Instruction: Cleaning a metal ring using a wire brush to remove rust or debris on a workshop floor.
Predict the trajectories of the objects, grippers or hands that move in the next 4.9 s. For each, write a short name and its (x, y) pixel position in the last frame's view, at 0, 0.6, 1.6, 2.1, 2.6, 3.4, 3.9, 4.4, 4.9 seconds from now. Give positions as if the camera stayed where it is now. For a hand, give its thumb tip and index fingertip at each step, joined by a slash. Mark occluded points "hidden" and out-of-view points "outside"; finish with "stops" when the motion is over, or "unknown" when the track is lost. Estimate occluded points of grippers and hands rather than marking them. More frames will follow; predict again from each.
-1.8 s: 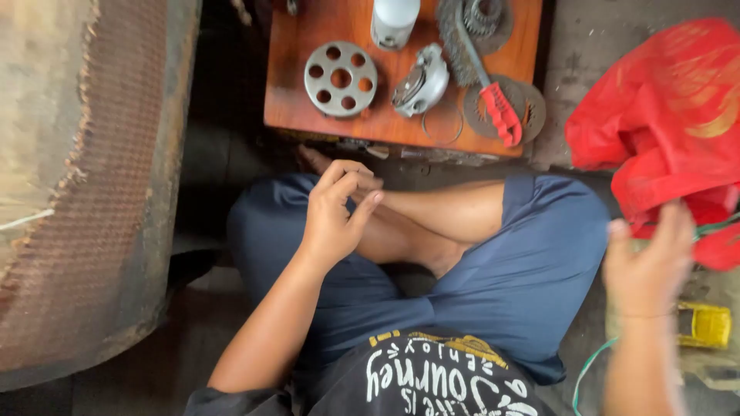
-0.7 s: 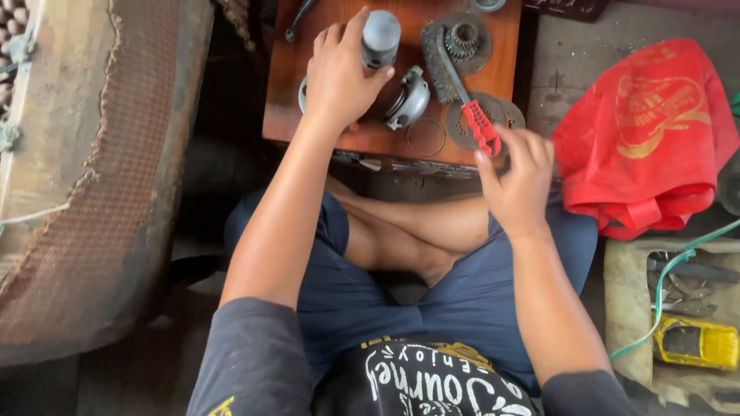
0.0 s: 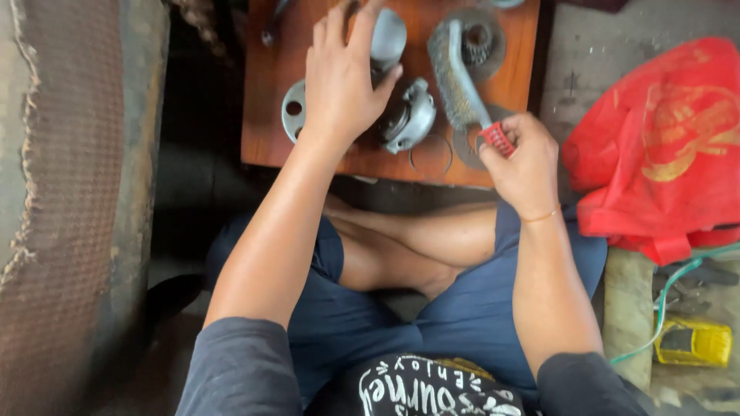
wire brush with red handle: (474, 98) (545, 88) (506, 168) (536, 181) (420, 204) (395, 230) (465, 174) (515, 156) (471, 237)
thin metal ring: (430, 155) hidden (452, 214) (388, 205) (350, 180) (361, 207) (381, 222) (417, 210) (399, 212)
left hand: (391, 70)/(380, 2) (416, 158)/(425, 129) (448, 241)/(454, 183) (397, 243)/(388, 148) (325, 161)/(360, 142) (343, 185)/(344, 157) (367, 216)/(365, 173) (400, 237)/(431, 177) (390, 243)/(411, 172)
right hand: (487, 146)/(497, 135) (523, 139)/(541, 126) (472, 217)/(490, 200) (493, 244)/(501, 213) (416, 239)/(417, 232) (420, 251)/(423, 246) (409, 220)/(411, 228) (454, 201)/(458, 208) (439, 218)/(460, 236)

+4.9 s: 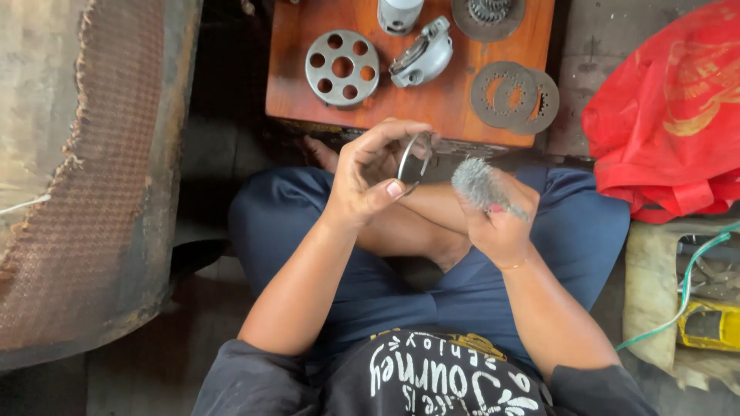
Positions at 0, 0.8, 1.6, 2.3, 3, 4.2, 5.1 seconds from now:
wire brush with red handle: (486, 193) (443, 152) (447, 203) (492, 134) (453, 139) (474, 131) (455, 124)
thin metal ring: (414, 163) (400, 159) (402, 150) (427, 106) (421, 114) (435, 110) (435, 111)
left hand: (404, 192)/(427, 125) (382, 147)/(417, 138) (386, 134)/(417, 126) (438, 106)/(436, 62) (424, 129)/(422, 93) (436, 126)/(424, 87) (438, 127)/(424, 85)
right hand: (453, 177)/(473, 199) (470, 183)/(470, 173) (484, 202)/(467, 192) (500, 193)/(506, 144) (474, 194)/(467, 150) (492, 191)/(489, 145) (473, 183)/(470, 135)

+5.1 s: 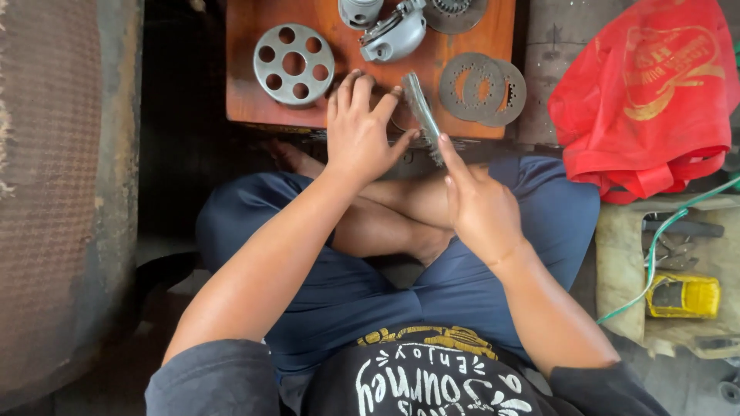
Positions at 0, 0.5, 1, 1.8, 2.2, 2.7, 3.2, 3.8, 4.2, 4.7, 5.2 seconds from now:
wire brush with red handle: (429, 127) (428, 131) (465, 124) (445, 116) (441, 123) (443, 136) (452, 99) (452, 111) (447, 111) (447, 125) (442, 135)
thin metal ring: (408, 113) (412, 111) (424, 107) (412, 108) stops
left hand: (412, 129)/(395, 87) (409, 132)/(396, 89) (416, 136)/(414, 83) (418, 127)/(402, 88) stops
right hand: (450, 186)/(444, 138) (451, 196)/(444, 147) (485, 187)/(480, 137) (470, 175)/(456, 130) (467, 183)/(460, 135) (475, 195)/(465, 147) (467, 155)/(466, 109) (475, 174)/(469, 127) (470, 178)/(466, 130) (474, 186)/(465, 140) (473, 194)/(462, 149)

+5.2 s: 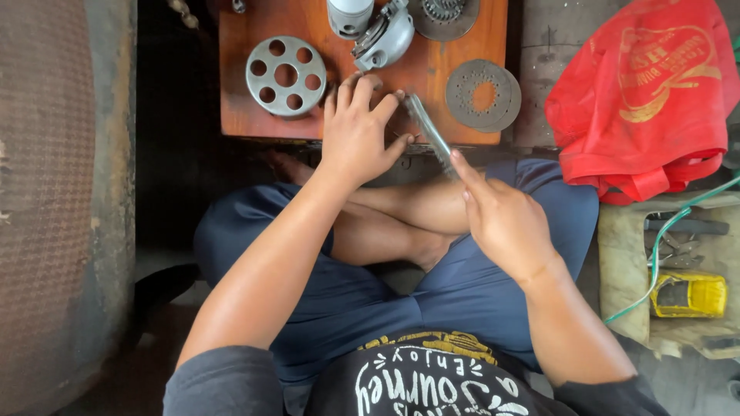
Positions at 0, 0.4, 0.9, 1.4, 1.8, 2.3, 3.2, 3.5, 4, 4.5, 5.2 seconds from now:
wire brush with red handle: (436, 140) (444, 138) (447, 148) (443, 140) (443, 150) (451, 129) (435, 132) (446, 139) (438, 122) (441, 119) (441, 152)
right hand: (470, 197)/(457, 153) (476, 197)/(459, 155) (484, 205)/(468, 163) (474, 197)/(464, 151) (479, 207)/(464, 164) (481, 190)/(472, 145) (463, 190)/(453, 144) (474, 197)/(466, 151) (465, 183)/(459, 136) (468, 180)/(460, 133) (476, 211)/(463, 165)

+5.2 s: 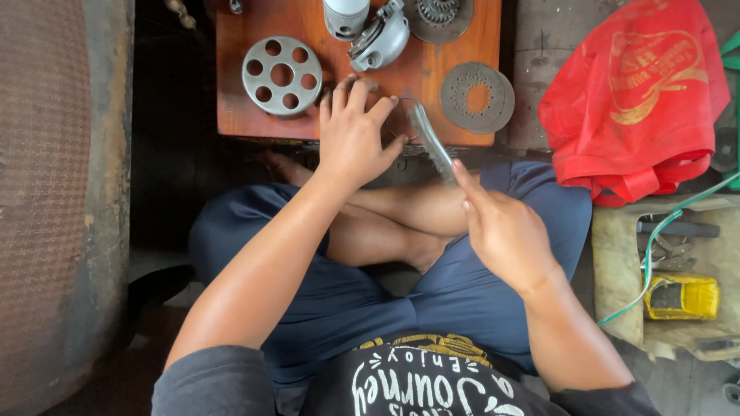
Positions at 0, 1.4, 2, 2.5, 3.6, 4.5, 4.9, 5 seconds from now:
wire brush with red handle: (437, 150) (477, 105) (438, 111) (429, 121) (445, 139) (438, 117) (435, 114) (440, 128)
thin metal ring: (404, 119) (423, 123) (414, 121) stops
left hand: (397, 137)/(392, 100) (417, 140)/(415, 84) (418, 140)/(408, 96) (419, 142)/(407, 99) stops
right hand: (471, 209)/(458, 164) (491, 170)/(492, 120) (462, 174)/(455, 126) (454, 180)/(442, 134) (468, 197)/(458, 153) (456, 172)/(449, 125) (457, 172)/(445, 130) (462, 184)/(450, 142)

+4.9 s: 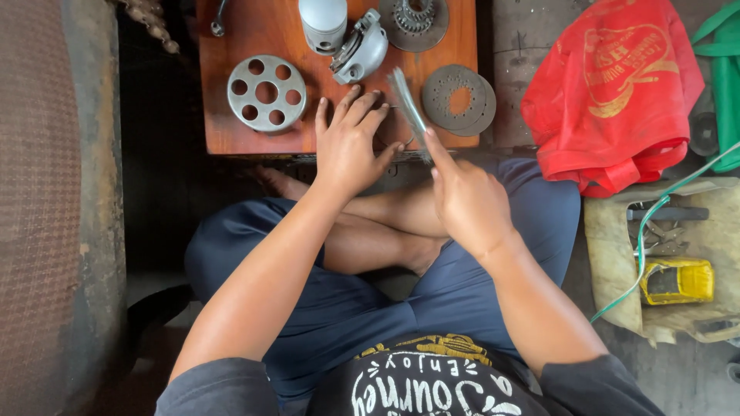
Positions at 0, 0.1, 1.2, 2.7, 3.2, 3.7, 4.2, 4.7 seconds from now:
wire brush with red handle: (414, 119) (419, 132) (427, 116) (420, 154) (419, 149) (420, 143) (424, 138) (416, 121)
right hand: (439, 174)/(425, 134) (445, 186)/(430, 145) (451, 171)/(442, 127) (457, 208)/(439, 171) (452, 205)/(436, 166) (451, 198)/(440, 154) (449, 196)/(443, 153) (442, 182)/(435, 138)

